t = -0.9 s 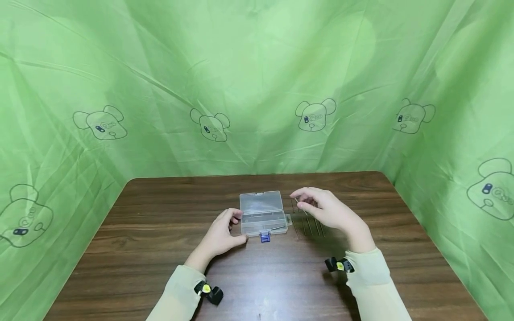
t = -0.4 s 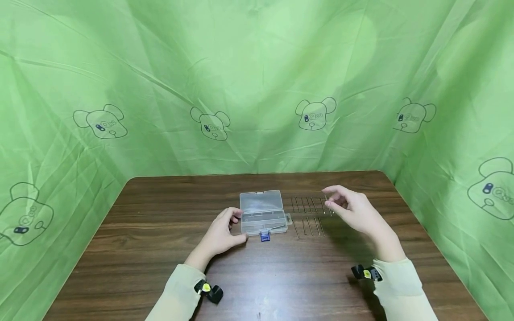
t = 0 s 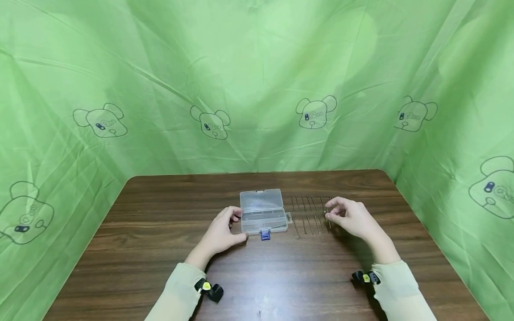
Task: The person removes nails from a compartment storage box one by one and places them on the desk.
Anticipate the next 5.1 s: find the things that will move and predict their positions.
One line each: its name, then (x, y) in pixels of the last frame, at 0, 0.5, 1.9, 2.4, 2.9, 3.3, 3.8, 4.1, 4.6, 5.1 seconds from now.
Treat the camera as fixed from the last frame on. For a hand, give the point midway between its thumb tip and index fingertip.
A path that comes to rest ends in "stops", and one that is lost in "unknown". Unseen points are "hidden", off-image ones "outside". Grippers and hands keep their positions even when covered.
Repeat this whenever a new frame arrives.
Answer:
right hand: (327, 212) (326, 221) (315, 216) (284, 208) (277, 219) (276, 223) (276, 226) stops

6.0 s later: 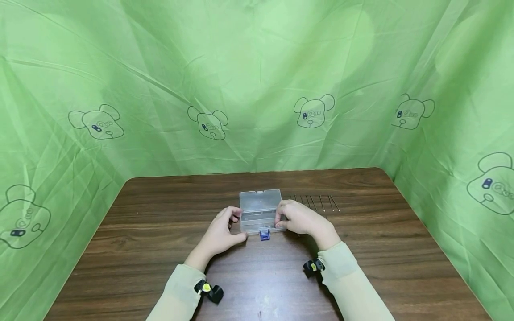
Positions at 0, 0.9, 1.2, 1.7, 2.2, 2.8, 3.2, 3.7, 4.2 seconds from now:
thin metal nail: (272, 224) (273, 218) (276, 212) (290, 208) (314, 207) (343, 222) (341, 227) stops
right hand: (277, 227) (279, 220) (282, 216) (295, 211) (318, 208) (345, 224) (338, 224) stops

